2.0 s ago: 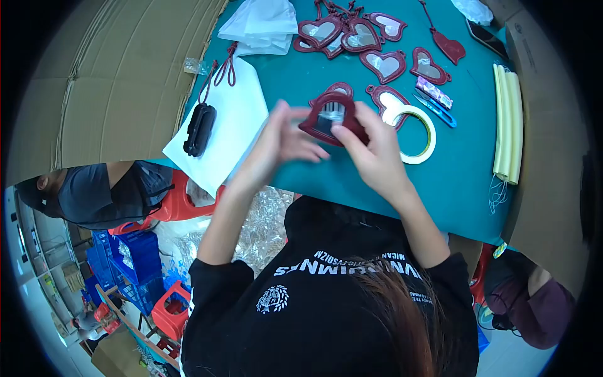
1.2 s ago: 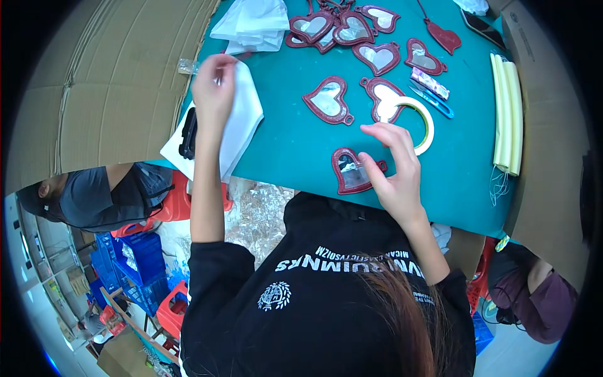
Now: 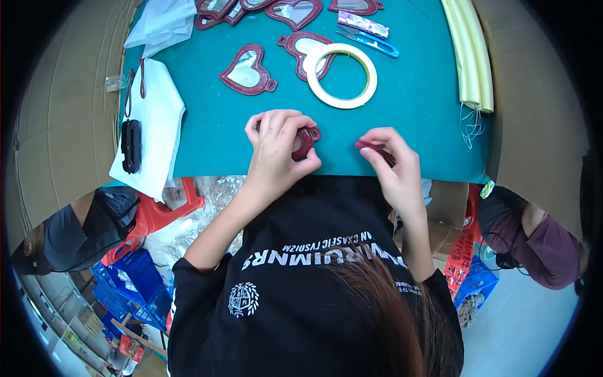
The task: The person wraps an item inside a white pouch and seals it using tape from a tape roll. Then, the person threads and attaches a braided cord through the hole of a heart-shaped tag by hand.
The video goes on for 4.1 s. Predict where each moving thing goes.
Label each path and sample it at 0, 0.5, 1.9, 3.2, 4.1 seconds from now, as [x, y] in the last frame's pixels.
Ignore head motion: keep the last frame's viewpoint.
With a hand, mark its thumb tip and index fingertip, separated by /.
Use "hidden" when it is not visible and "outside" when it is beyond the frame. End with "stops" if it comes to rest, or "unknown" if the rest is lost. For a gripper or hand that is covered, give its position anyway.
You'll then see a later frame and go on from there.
dark red heart-shaped tag: [298, 142] [298, 140] [293, 149] [305, 142] [319, 143]
dark red braided cord: [375, 150] [318, 157] [307, 148] [323, 153] [341, 165]
left hand: [309, 150]/[310, 128] [306, 158]/[301, 133] [278, 150]/[275, 136] [291, 149]/[292, 135] [320, 156]/[323, 144]
right hand: [367, 147]/[366, 138] [318, 153]/[320, 140] [300, 147]/[299, 142] [310, 153]/[313, 146] [334, 146]/[338, 143]

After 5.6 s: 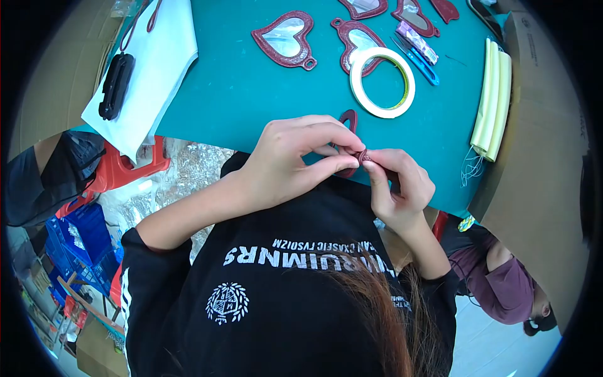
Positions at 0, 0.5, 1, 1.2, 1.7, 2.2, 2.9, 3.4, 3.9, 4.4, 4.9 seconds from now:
dark red heart-shaped tag: [348, 141] [344, 141] [337, 145] [334, 146] [318, 153] [316, 148] [333, 155] [354, 161] [355, 166] [349, 162] [352, 149]
dark red braided cord: [379, 167] [379, 173] [368, 169] [372, 171] [350, 147] [332, 144] [356, 147] [370, 172] [348, 175] [358, 162] [355, 156]
left hand: [349, 163]/[359, 147] [347, 161]/[358, 153] [338, 169]/[341, 159] [329, 170]/[336, 157] [312, 149]/[319, 130] [300, 144]/[309, 130] [311, 147]/[315, 138] [339, 173]/[342, 165] [331, 173]/[334, 162] [327, 166]/[332, 157] [334, 160]/[340, 149]
right hand: [367, 158]/[370, 152] [366, 159]/[368, 152] [356, 167]/[357, 155] [351, 168]/[356, 159] [330, 148]/[336, 138] [324, 145]/[334, 140] [330, 143]/[338, 143] [353, 172]/[351, 168] [348, 176]/[348, 170] [347, 162]/[343, 168] [350, 158]/[355, 154]

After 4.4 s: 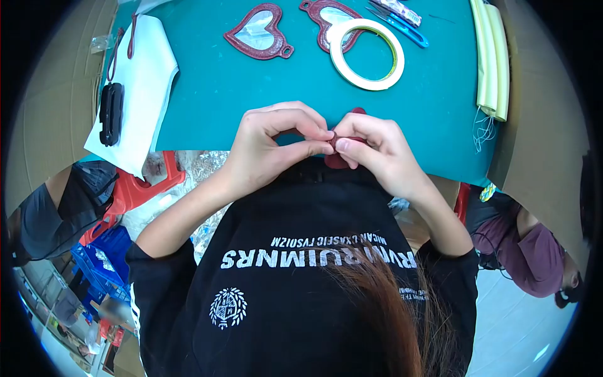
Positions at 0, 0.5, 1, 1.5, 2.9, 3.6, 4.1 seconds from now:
dark red heart-shaped tag: [343, 141] [341, 128] [348, 137] [342, 139] [336, 113] [350, 104] [335, 99]
dark red braided cord: [352, 140] [347, 134] [345, 145] [365, 145] [332, 140] [341, 120] [360, 110]
left hand: [322, 150]/[324, 139] [325, 143]/[328, 129] [326, 150]/[333, 136] [333, 152]/[340, 138] [326, 151]/[331, 130] [335, 127]/[335, 104] [307, 99]/[300, 83]
right hand: [339, 142]/[339, 149] [343, 138]/[346, 132] [345, 148]/[347, 140] [350, 149]/[347, 144] [347, 145]/[350, 150] [360, 133]/[364, 125] [381, 121]/[399, 95]

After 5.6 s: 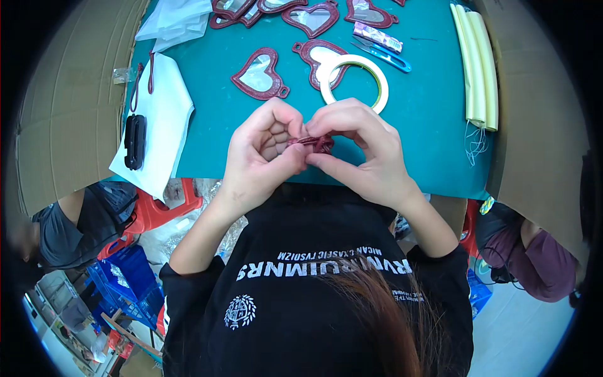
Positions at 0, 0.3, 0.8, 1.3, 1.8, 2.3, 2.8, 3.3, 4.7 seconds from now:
dark red heart-shaped tag: [320, 146] [358, 162] [395, 168] [395, 189] [397, 176] [414, 173] [342, 161] [307, 124] hidden
dark red braided cord: [311, 142] [338, 160] [331, 210] [344, 204] [344, 250] [415, 159] [430, 155] [372, 91] hidden
dark red braided cord: [151, 74] [151, 74] [151, 74] [151, 74] [151, 74] [151, 74] [151, 74] [151, 74] [263, 126]
left hand: [311, 148]/[299, 136] [322, 153]/[298, 146] [301, 205]/[254, 175] [317, 210]/[283, 155] [297, 264]/[262, 190] [354, 250]/[377, 123] [344, 179]/[356, 137] [319, 133]/[316, 100] [252, 128]/[254, 119]
right hand: [315, 162]/[316, 131] [329, 173]/[332, 149] [352, 216]/[371, 209] [357, 207]/[380, 202] [363, 235]/[387, 237] [358, 169]/[367, 145] [373, 171]/[382, 144] [353, 125]/[344, 90] [272, 134]/[252, 115]

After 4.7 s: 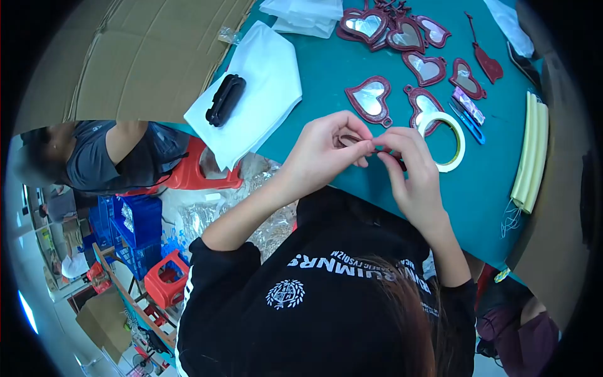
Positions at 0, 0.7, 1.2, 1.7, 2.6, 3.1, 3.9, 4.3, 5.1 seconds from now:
dark red heart-shaped tag: [369, 100] [375, 100] [382, 133] [361, 153] [361, 158] [374, 161] [374, 167] [370, 163] [360, 161]
dark red braided cord: [372, 147] [415, 157] [412, 176] [388, 177] [385, 192] [397, 196] [407, 199] [402, 187] [381, 194]
left hand: [371, 146]/[371, 138] [386, 127]/[393, 109] [384, 146]/[391, 130] [357, 152]/[365, 135] [353, 170]/[360, 162] [370, 172]/[378, 166] [385, 168]/[390, 162] [373, 166]/[379, 155] [357, 166]/[362, 156]
right hand: [382, 158]/[379, 137] [412, 153]/[410, 141] [403, 165]/[394, 157] [373, 166]/[379, 157] [375, 181]/[382, 177] [386, 184]/[395, 182] [399, 168]/[394, 167] [393, 173]/[394, 168] [386, 181]/[391, 177]

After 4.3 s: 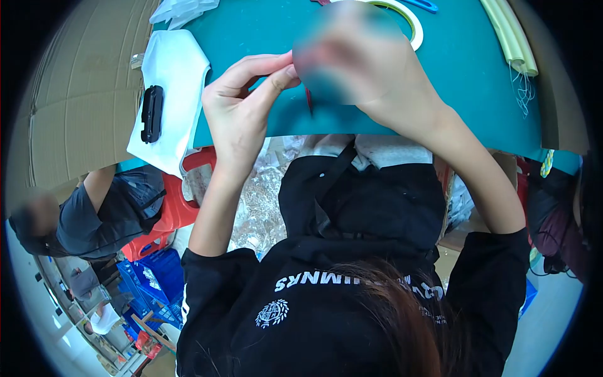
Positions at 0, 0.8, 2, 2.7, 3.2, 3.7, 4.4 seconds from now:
dark red heart-shaped tag: [308, 85] [295, 89] [324, 80] [324, 90] [322, 83] [320, 82] [324, 114]
dark red braided cord: [332, 60] [295, 75] [322, 80] [334, 91] [329, 88] [318, 72] [306, 74]
left hand: [291, 70]/[291, 54] [273, 84]/[274, 69] [305, 100]/[301, 77] [295, 90]/[303, 81] [294, 81]/[311, 74] [296, 73]/[289, 60] [278, 76]/[295, 56]
right hand: [316, 58]/[316, 54] [302, 64]/[306, 56] [336, 85]/[347, 93] [337, 96]/[356, 101] [331, 99]/[344, 97] [345, 62]/[358, 29] [338, 65]/[322, 56]

